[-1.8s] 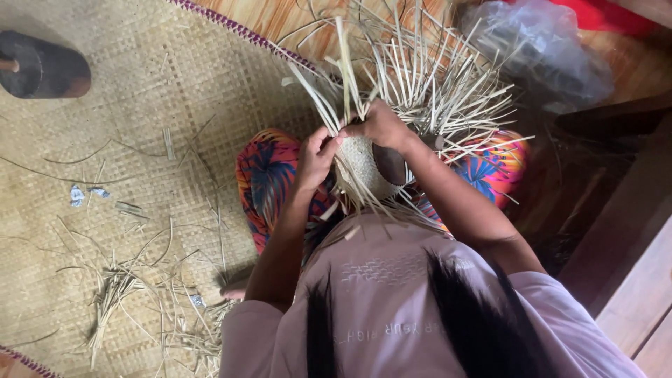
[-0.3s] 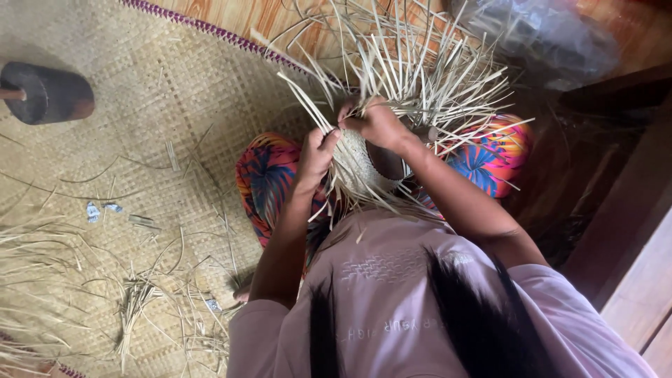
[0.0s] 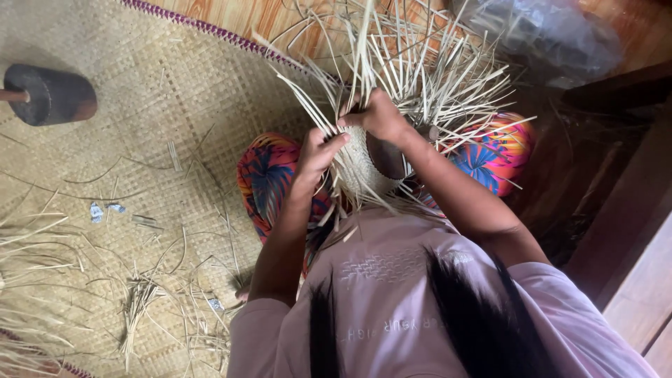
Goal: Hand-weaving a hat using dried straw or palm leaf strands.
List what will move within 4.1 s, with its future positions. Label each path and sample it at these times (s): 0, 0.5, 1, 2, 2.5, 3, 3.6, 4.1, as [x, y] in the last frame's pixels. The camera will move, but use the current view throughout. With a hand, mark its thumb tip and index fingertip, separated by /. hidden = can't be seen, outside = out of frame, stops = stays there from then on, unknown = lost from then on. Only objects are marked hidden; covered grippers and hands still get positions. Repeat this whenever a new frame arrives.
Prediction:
left hand: [351, 132]/[348, 137] [352, 127]/[347, 125] [344, 127]/[344, 131] [348, 123]/[348, 128] [358, 119]/[359, 126] [355, 131]/[353, 133] [351, 125]/[351, 125] [359, 132]/[354, 134]
right hand: [337, 128]/[340, 115] [338, 129]/[343, 118] [343, 133]/[342, 127] [344, 134]/[345, 125] [348, 133]/[350, 130] [349, 126]/[352, 115] stops

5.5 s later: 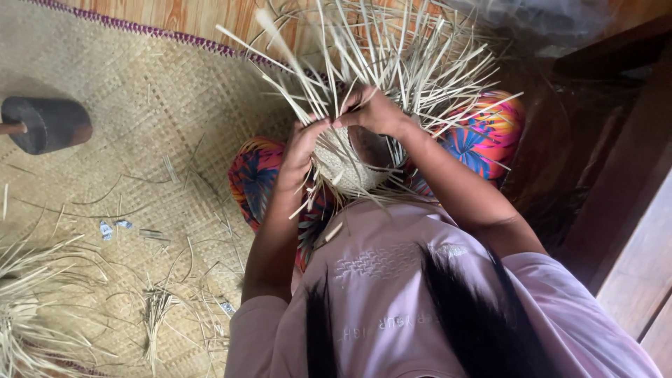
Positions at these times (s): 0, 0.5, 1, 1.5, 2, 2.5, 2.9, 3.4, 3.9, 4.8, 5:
left hand: [334, 120]/[334, 119] [343, 116]/[339, 126] [346, 127]/[341, 128] [345, 128]/[340, 133] [336, 126]/[337, 124] [341, 129]/[337, 126] [338, 135]/[334, 131] [344, 129]/[337, 130] [342, 119]/[337, 116] [343, 126]/[333, 126] [338, 123]/[337, 119]
right hand: [328, 128]/[334, 121] [333, 115]/[332, 106] [336, 118]/[337, 108] [347, 116]/[345, 111] [346, 121]/[349, 116] [348, 119]/[348, 115] [346, 121]/[347, 117] [350, 126]/[346, 116] [339, 113]/[339, 106] [341, 110]/[339, 106] [342, 109]/[338, 101]

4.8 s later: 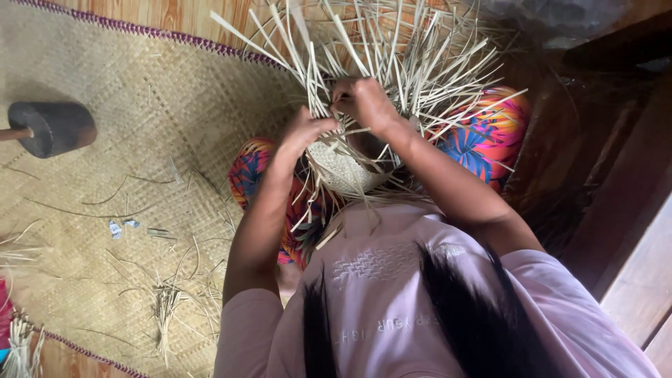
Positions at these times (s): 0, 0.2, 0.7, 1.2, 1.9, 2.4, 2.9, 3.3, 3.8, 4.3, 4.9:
partly woven straw hat on wooden mold: [353, 153] [352, 153] [351, 154] [351, 157] [351, 157] [347, 155] [351, 152] [350, 152] [354, 159] [353, 161] [349, 168]
left hand: [341, 128]/[330, 128] [334, 127]/[334, 123] [332, 126]/[330, 121] [334, 124]/[331, 121] [349, 123]/[344, 123] [294, 137]/[342, 125] [324, 124]/[335, 118] [336, 122]/[322, 118] [338, 127]/[330, 131] [338, 129]/[329, 131] [341, 116]/[334, 116]
right hand: [337, 114]/[335, 110] [337, 114]/[333, 105] [331, 107]/[332, 103] [344, 155]/[345, 150] [345, 124]/[358, 123] [358, 91]/[337, 111] [331, 88]/[349, 97] [309, 35]/[311, 28] [339, 123]/[338, 115] [335, 134]/[338, 124] [299, 150]/[296, 153]

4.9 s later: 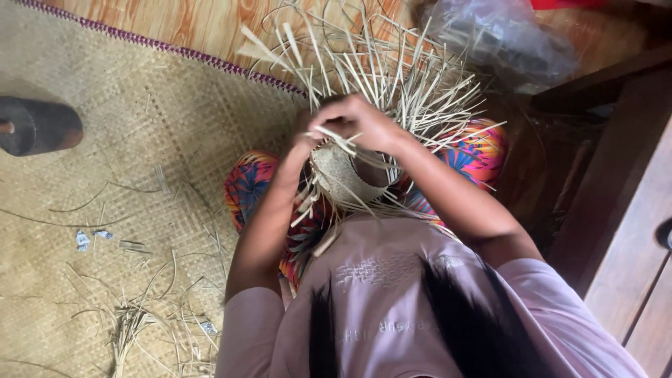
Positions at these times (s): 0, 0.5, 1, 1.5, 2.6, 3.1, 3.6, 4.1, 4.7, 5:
partly woven straw hat on wooden mold: [355, 167] [350, 168] [349, 165] [352, 162] [346, 157] [339, 153] [331, 147] [329, 150] [338, 154] [346, 152]
left hand: [346, 124]/[338, 125] [332, 142]/[328, 136] [300, 143]/[303, 148] [306, 147]/[305, 151] [307, 149]/[306, 145] [307, 146]/[305, 144] [300, 141]/[304, 145] [296, 142]/[299, 144] [303, 144]/[306, 147] [309, 143]/[311, 145]
right hand: [318, 138]/[317, 139] [273, 151]/[272, 151] [316, 156]/[288, 147] [329, 123]/[339, 126] [308, 121]/[313, 117] [323, 126]/[321, 123] [321, 129]/[312, 117] [301, 140]/[300, 133] [302, 141]/[301, 143] [303, 132]/[306, 120]

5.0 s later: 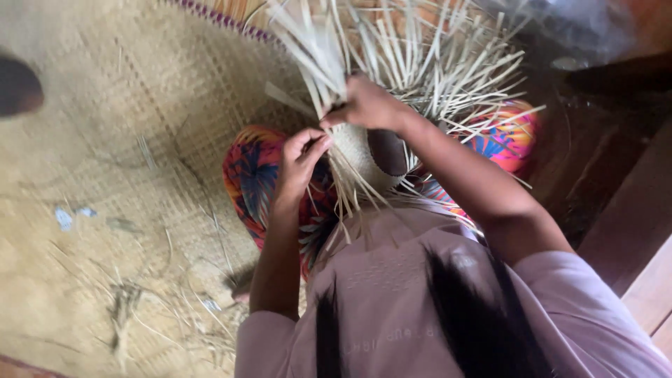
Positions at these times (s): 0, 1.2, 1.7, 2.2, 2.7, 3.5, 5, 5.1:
left hand: [329, 138]/[330, 140] [328, 135]/[328, 139] [324, 135]/[324, 137] [338, 137]/[338, 141] [332, 132]/[332, 130] [348, 126]/[348, 125] [345, 135]/[359, 115] [338, 132]/[349, 120]
right hand: [324, 128]/[326, 112] [338, 139]/[355, 129] [334, 143]/[344, 132] [327, 121]/[330, 119] [339, 135]/[342, 124] [350, 125]/[354, 105] [350, 118]/[353, 120] [356, 128]/[355, 121]

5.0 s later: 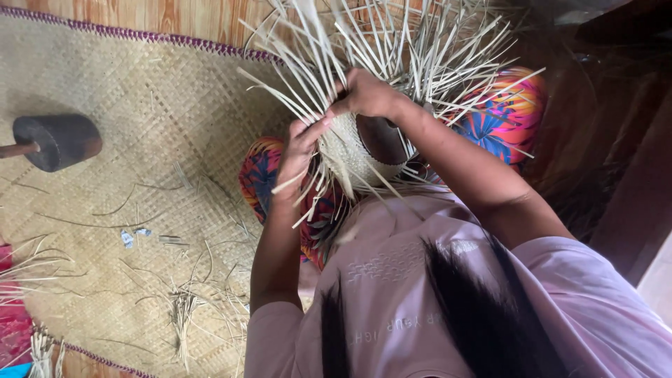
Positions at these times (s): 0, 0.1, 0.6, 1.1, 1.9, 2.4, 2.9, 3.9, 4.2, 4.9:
left hand: [321, 131]/[333, 111] [318, 129]/[329, 117] [331, 122]/[341, 114] [334, 126]/[337, 114] [338, 138]/[350, 110] [312, 144]/[336, 115] [354, 128]/[350, 119] [345, 103]/[344, 106] [349, 123]/[344, 120] [340, 111]/[340, 110]
right hand: [328, 115]/[332, 116] [336, 124]/[333, 117] [335, 123]/[329, 119] [333, 116]/[336, 113] [335, 110]/[335, 106] [343, 117]/[344, 113] [336, 109]/[343, 104] [339, 106]/[344, 101] [342, 103]/[345, 99] [354, 111]/[349, 108]

